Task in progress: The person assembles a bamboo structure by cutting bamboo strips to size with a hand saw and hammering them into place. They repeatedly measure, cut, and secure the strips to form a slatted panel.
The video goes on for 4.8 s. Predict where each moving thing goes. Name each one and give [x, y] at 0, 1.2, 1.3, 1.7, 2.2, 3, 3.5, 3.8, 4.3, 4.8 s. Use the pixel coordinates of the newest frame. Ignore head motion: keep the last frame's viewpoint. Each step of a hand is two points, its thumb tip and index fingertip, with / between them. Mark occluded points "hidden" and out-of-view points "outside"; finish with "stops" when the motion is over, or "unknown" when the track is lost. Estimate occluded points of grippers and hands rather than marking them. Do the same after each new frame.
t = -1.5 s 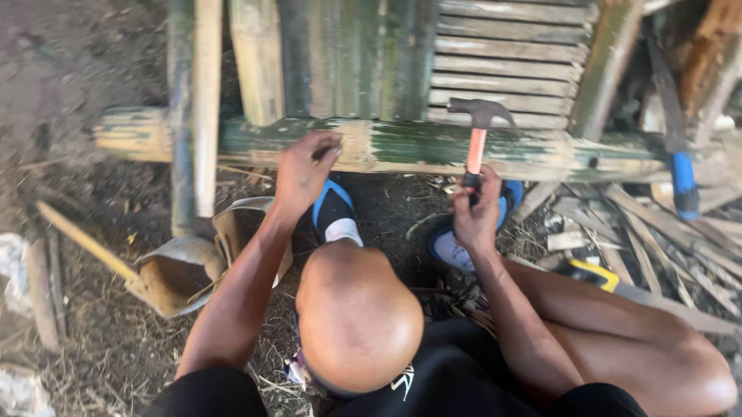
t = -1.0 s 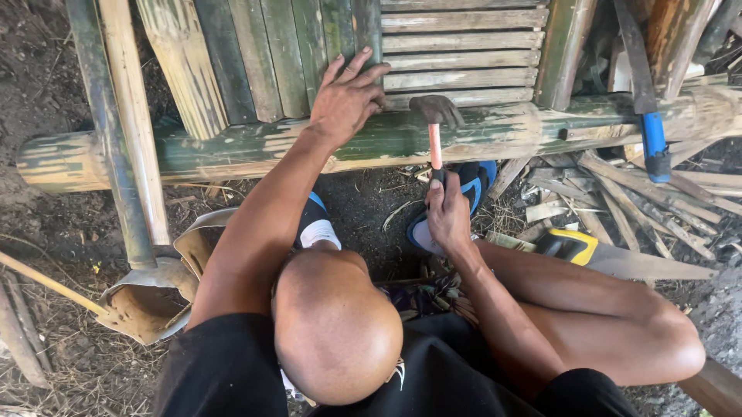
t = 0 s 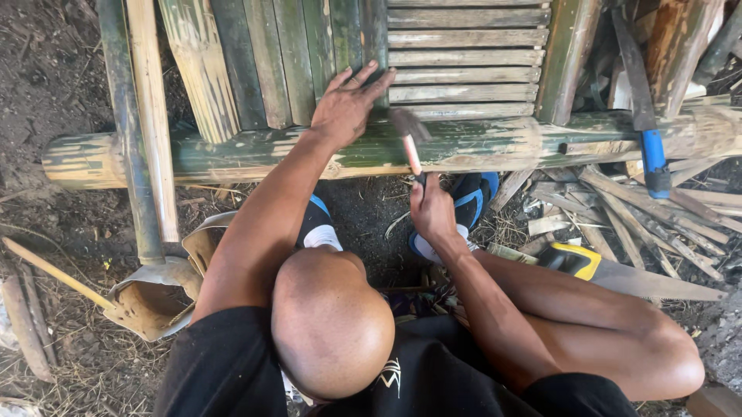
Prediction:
claw hammer: [412, 153] [424, 162] [411, 161] [412, 119] outside outside outside outside outside outside
left hand: [363, 107]/[392, 71] [235, 248]/[238, 241] [238, 245]/[241, 240] [241, 244]/[243, 242] [253, 170]/[252, 161] outside outside outside outside [297, 9]/outside
right hand: [421, 186]/[429, 181] [417, 191]/[424, 182] [416, 188]/[424, 182] [415, 149]/[422, 150] outside outside outside outside outside outside

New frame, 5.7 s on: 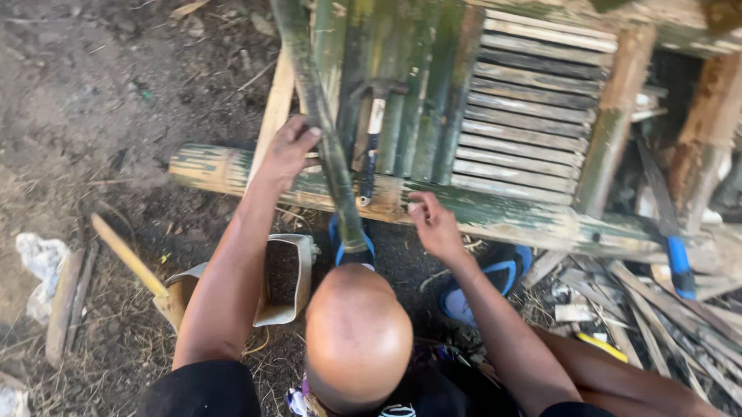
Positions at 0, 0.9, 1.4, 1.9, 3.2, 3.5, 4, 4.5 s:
blue-handled machete: [668, 220] [668, 220] [668, 220] [668, 220] [617, 240] [613, 238] [648, 241] [645, 233]
dark green bamboo strip: [321, 122] [471, 133] [471, 136] [470, 129] [565, 218] [575, 221] [637, 257] [649, 251]
left hand: [317, 132]/[318, 125] [462, 141]/[457, 127] [460, 187]/[473, 174] [460, 189]/[459, 174] [613, 240]/[597, 213] [563, 246]/[578, 209] [559, 281]/[550, 262] [556, 282]/[555, 270]
right hand: [412, 208]/[412, 194] [454, 234]/[474, 211] [453, 233]/[472, 210] [664, 216]/[675, 207] [602, 277]/[610, 274] [600, 279]/[612, 277] [631, 282]/[646, 281] [632, 272]/[646, 273]

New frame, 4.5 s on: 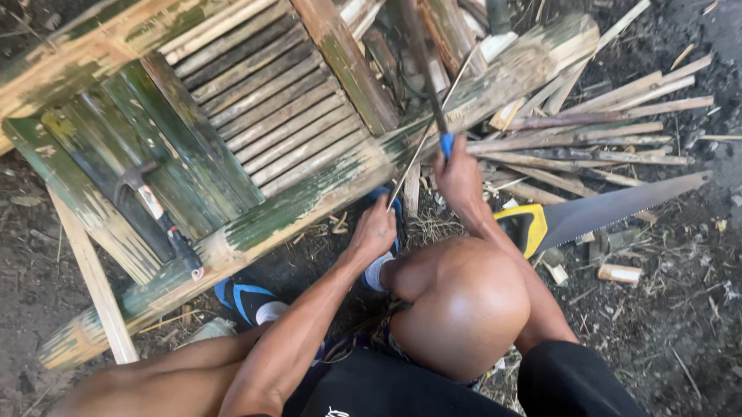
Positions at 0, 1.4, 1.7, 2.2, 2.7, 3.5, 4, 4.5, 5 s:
claw hammer: [155, 210] [155, 210] [155, 210] [155, 210] [155, 210] [162, 197] [315, 196] [306, 214] [303, 204]
dark green bamboo strip: [431, 127] [274, 143] [222, 109] [204, 120] [193, 126] [205, 130] [216, 132] [229, 132] [228, 128]
left hand: [392, 209]/[389, 198] [281, 148]/[271, 140] [229, 163]/[213, 138] [224, 369]/[227, 364] [226, 354]/[225, 353] [156, 315]/[146, 310] [259, 185]/[259, 177] [270, 194]/[270, 188] [268, 192]/[269, 190]
right hand: [441, 152]/[452, 143] [430, 89]/[437, 79] [253, 137]/[254, 110] [243, 163]/[242, 130] [233, 168]/[234, 133] [195, 233]/[178, 213] [315, 224]/[320, 217] [312, 231]/[319, 224] [311, 225]/[317, 214]

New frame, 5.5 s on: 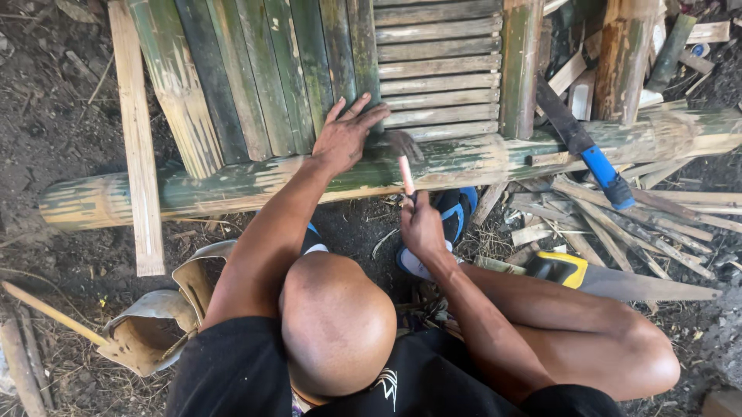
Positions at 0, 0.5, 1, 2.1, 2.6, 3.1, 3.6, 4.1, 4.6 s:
claw hammer: [406, 175] [416, 182] [403, 177] [384, 163] [390, 81] [411, 12] outside outside outside
dark green bamboo strip: [363, 52] [365, 51] [367, 44] [367, 44] [367, 44] [368, 35] stops
left hand: [364, 132]/[388, 109] [364, 132]/[382, 100] [274, 172]/[269, 159] [235, 280]/[232, 272] [262, 105]/[257, 89] outside outside [375, 19]/outside [376, 18]/outside
right hand: [412, 201]/[416, 201] [414, 205]/[422, 194] [407, 200]/[418, 200] [381, 191]/[388, 199] [400, 113]/[407, 102] [417, 48]/[418, 47] outside outside outside

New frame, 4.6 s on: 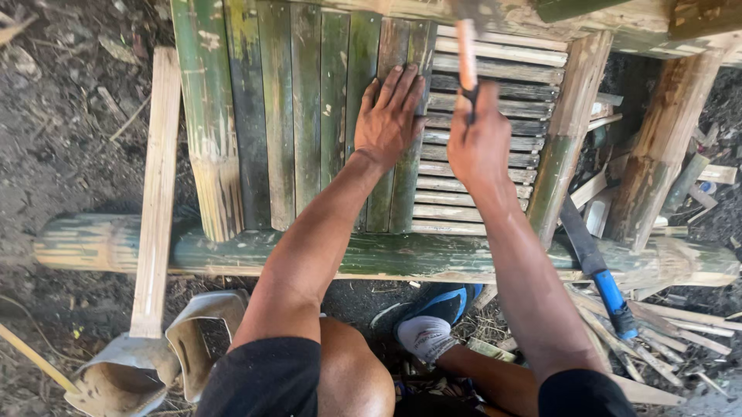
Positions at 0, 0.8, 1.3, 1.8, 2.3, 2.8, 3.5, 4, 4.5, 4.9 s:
claw hammer: [467, 58] [423, 155] [316, 205] stops
blue-handled machete: [595, 265] [595, 265] [595, 265] [595, 265] [595, 265] [595, 265] [595, 265] [588, 269] [628, 339] [572, 279]
bamboo strip with pale inner face: [158, 191] [158, 191] [172, 188] [380, 158] [425, 179] [426, 191] [420, 182] [421, 180] [491, 229] [500, 253]
left hand: [425, 121]/[421, 76] [275, 164]/[266, 139] [163, 217]/[165, 202] [372, 188]/[363, 149] [420, 201]/[415, 176] [424, 210]/[439, 192] [421, 245]/[432, 218] [424, 250]/[422, 222] [557, 271]/[531, 249] [567, 282]/[541, 264]
right hand: [464, 106]/[473, 102] [414, 190]/[427, 179] [371, 239]/[373, 222] [470, 313]/[472, 302] [426, 299]/[420, 302] [425, 297]/[422, 303] [462, 290]/[460, 289] [589, 297]/[610, 288] [596, 353]/[607, 356] [558, 320]/[579, 311]

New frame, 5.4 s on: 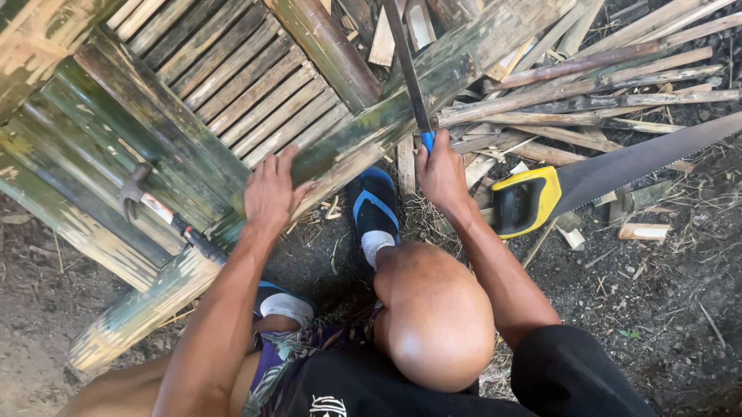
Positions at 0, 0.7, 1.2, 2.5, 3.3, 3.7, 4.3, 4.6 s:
claw hammer: [162, 213] [162, 213] [162, 213] [162, 213] [162, 213] [162, 213] [165, 212] [240, 182]
blue-handled machete: [417, 102] [423, 87] [421, 86] [433, 82] [396, 63] stops
bamboo strip with pale inner face: [348, 137] [408, 116] [406, 117] [360, 165] [195, 109] [197, 116] [183, 129] [183, 129]
left hand: [316, 189]/[289, 149] [361, 212]/[354, 195] [369, 212]/[369, 196] [336, 219]/[314, 183] [151, 328]/[151, 317] [237, 344]/[233, 338] [227, 345]/[225, 348] [162, 344]/[162, 337]
right hand: [423, 146]/[434, 139] [425, 126]/[441, 116] [429, 131]/[444, 118] [440, 107]/[443, 113] [226, 128]/[217, 99] [233, 147]/[225, 114] [175, 250]/[152, 237] [244, 222]/[237, 193]

